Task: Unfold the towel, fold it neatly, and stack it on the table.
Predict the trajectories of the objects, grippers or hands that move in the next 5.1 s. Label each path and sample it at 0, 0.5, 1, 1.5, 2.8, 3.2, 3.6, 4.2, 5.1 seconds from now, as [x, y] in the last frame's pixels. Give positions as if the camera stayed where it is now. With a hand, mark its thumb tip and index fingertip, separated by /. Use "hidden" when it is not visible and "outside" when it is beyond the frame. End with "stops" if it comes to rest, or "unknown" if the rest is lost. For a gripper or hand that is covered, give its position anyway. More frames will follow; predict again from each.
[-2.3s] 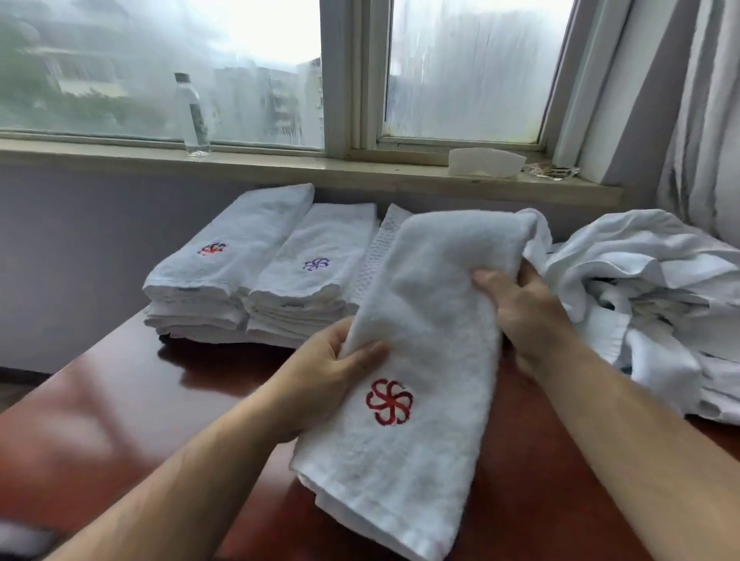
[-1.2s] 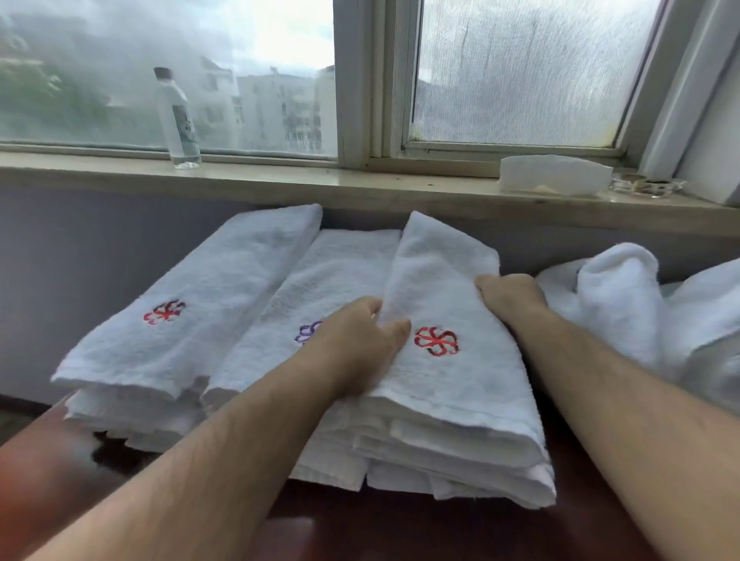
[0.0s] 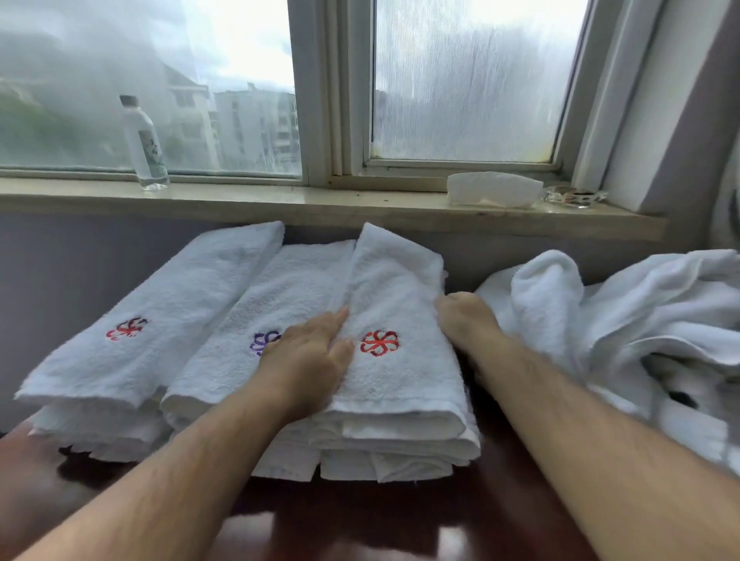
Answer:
white towel with red flower emblem: [538, 307] [538, 307] [538, 307] [542, 346] [561, 387] [596, 432] [645, 431] [621, 464] [612, 513]
left hand: [348, 333]/[345, 305] [531, 406]/[562, 405] [565, 392]/[551, 388] [565, 383]/[553, 364] [595, 370]/[570, 375] outside outside/[605, 453] [571, 517]/[525, 397] [555, 468]/[562, 460]
right hand: [441, 302]/[430, 316] [631, 449]/[623, 449] [634, 434]/[641, 469] [661, 408]/[605, 430] [658, 395]/[604, 365] [652, 409]/[594, 420] outside [722, 451]/[658, 422] [676, 450]/[661, 441]

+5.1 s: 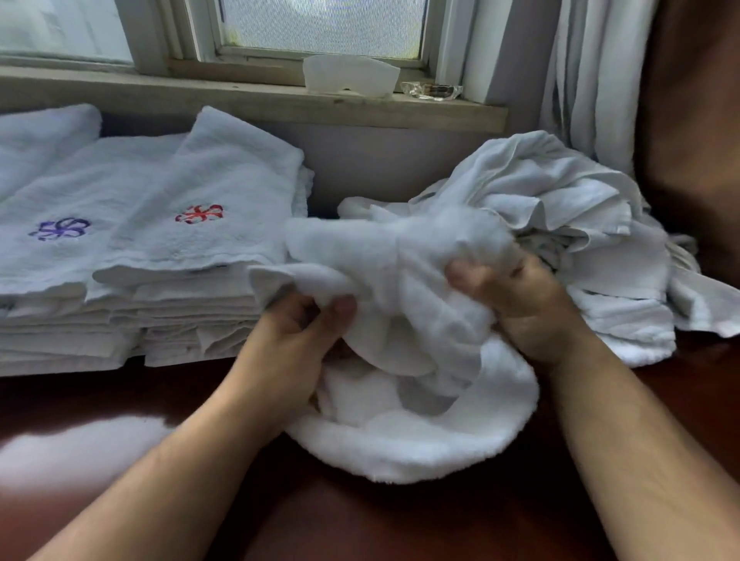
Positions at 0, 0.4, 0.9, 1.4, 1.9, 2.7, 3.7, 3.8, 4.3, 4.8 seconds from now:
white towel with red flower emblem: [410, 335] [397, 343] [386, 403] [483, 504] [491, 484] [473, 496] [416, 536] [409, 534] [423, 521] [407, 502]
left hand: [350, 296]/[364, 295] [380, 361]/[376, 302] [373, 387]/[368, 368] [319, 320]/[341, 288] [210, 401]/[156, 410] [165, 365]/[218, 390] [489, 466]/[492, 435] [508, 490]/[502, 415] [420, 434]/[403, 368] [483, 418]/[497, 391]
right hand: [446, 265]/[438, 261] [404, 310]/[406, 304] [413, 302]/[407, 309] [694, 465]/outside [362, 517]/[392, 461] [375, 370]/[386, 365] [685, 464]/[699, 497] [603, 458]/[589, 417] [617, 408]/[634, 419] [571, 353]/[559, 348]

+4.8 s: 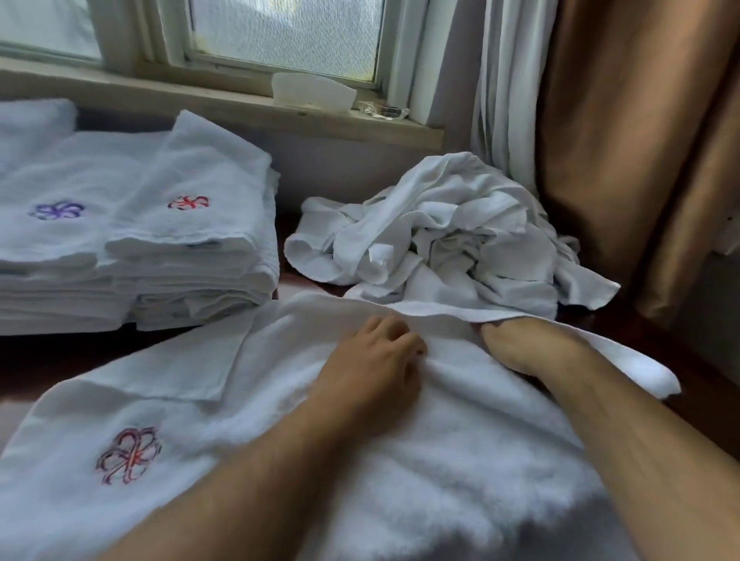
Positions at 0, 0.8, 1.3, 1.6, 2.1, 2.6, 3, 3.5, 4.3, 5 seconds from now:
white towel with red flower emblem: [358, 434] [357, 434] [375, 426] [381, 431] [375, 433] [373, 426] [370, 424] [354, 438] [358, 450] [354, 451]
left hand: [414, 360]/[425, 343] [407, 365]/[396, 339] [418, 338]/[417, 321] [425, 342]/[414, 331] [426, 348]/[424, 305] [409, 341]/[415, 327] [386, 323]/[389, 307] [435, 354]/[412, 359] [415, 382]/[398, 379] [440, 410]/[426, 399]
right hand: [481, 318]/[476, 318] [521, 282]/[513, 300] [555, 300]/[562, 300] [514, 319]/[519, 317] [605, 320]/[597, 327] [621, 309]/[594, 317] [629, 306]/[605, 306] [642, 323]/[625, 339] [670, 368]/[650, 373] [559, 350]/[567, 370]

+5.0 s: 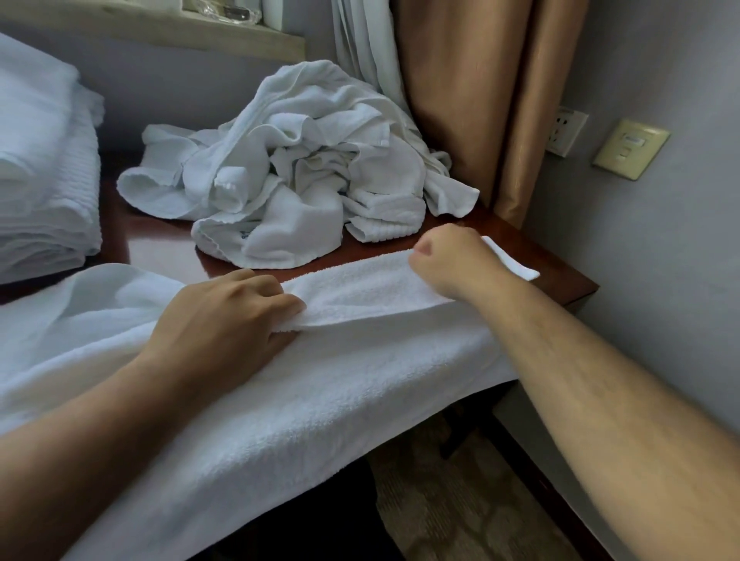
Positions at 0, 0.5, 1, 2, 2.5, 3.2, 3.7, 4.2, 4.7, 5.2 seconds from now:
white towel with red flower emblem: [249, 387] [259, 381] [251, 380] [254, 370] [236, 385] [238, 388] [238, 388] [238, 388] [238, 388] [266, 366]
left hand: [300, 323]/[290, 316] [289, 321]/[282, 303] [121, 307]/[97, 255] outside outside outside [166, 382]/[159, 313] [366, 337]/[349, 285] [372, 322]/[362, 272] [412, 352]/[411, 315]
right hand: [417, 251]/[424, 268] [343, 270]/[371, 242] [298, 259]/[303, 254] outside outside outside [225, 318]/[257, 276] [374, 267]/[397, 247] [434, 246]/[449, 237] [530, 315]/[522, 333]

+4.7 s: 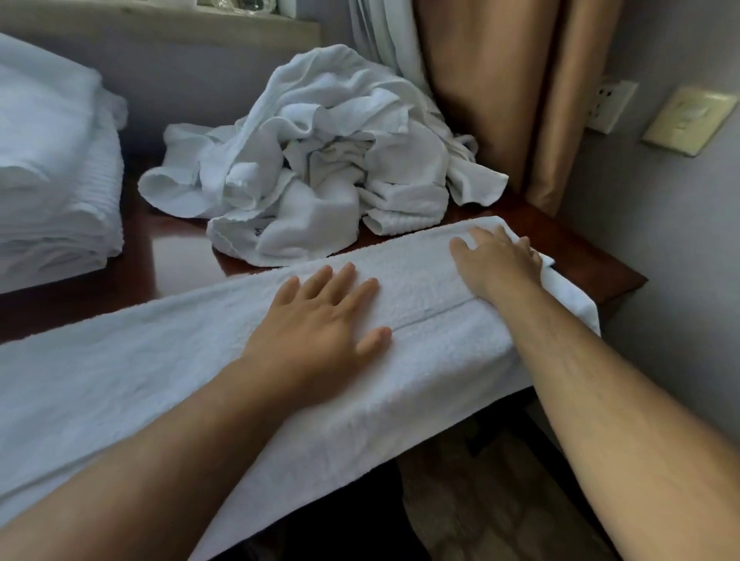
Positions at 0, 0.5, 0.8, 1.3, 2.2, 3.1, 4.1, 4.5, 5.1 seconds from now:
white towel with red flower emblem: [272, 382] [280, 365] [291, 381] [298, 361] [295, 324] [224, 371] [200, 349] [247, 340] [247, 340]
left hand: [386, 322]/[377, 269] [429, 356]/[429, 314] [425, 356]/[426, 326] [421, 295]/[394, 323] [355, 256]/[346, 249] outside/[14, 348] outside outside [127, 365]/[106, 307]
right hand: [457, 238]/[474, 228] [564, 313]/[555, 331] [597, 315]/[613, 284] [568, 219]/[557, 237] [462, 217]/[481, 216] [34, 559]/[58, 511] [42, 326]/[68, 315] [77, 364]/[118, 295] [205, 358]/[222, 290]

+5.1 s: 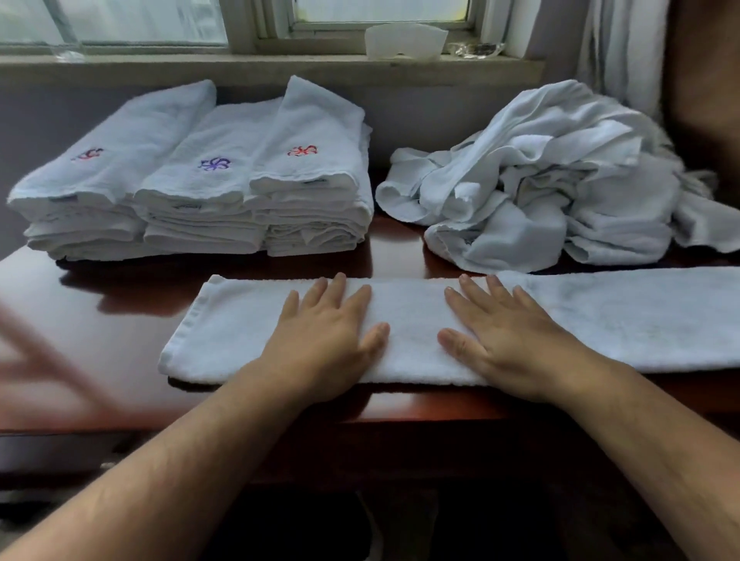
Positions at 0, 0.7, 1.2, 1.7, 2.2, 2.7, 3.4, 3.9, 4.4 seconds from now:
white towel with red flower emblem: [497, 327] [497, 327] [472, 329] [444, 345] [431, 323] [348, 332] [323, 340] [329, 343] [177, 296]
left hand: [385, 320]/[368, 277] [590, 330]/[585, 290] [590, 332]/[583, 291] [566, 307]/[559, 291] [318, 284]/[319, 293] [177, 306]/[177, 317] [295, 303]/[295, 273] [291, 312]/[295, 280] [72, 257]/[220, 269]
right hand: [445, 329]/[445, 283] [719, 295]/[725, 280] outside outside [349, 331]/[339, 322] [197, 356]/[187, 343] [367, 318]/[354, 316] [439, 299]/[428, 302] [274, 224]/[210, 144]

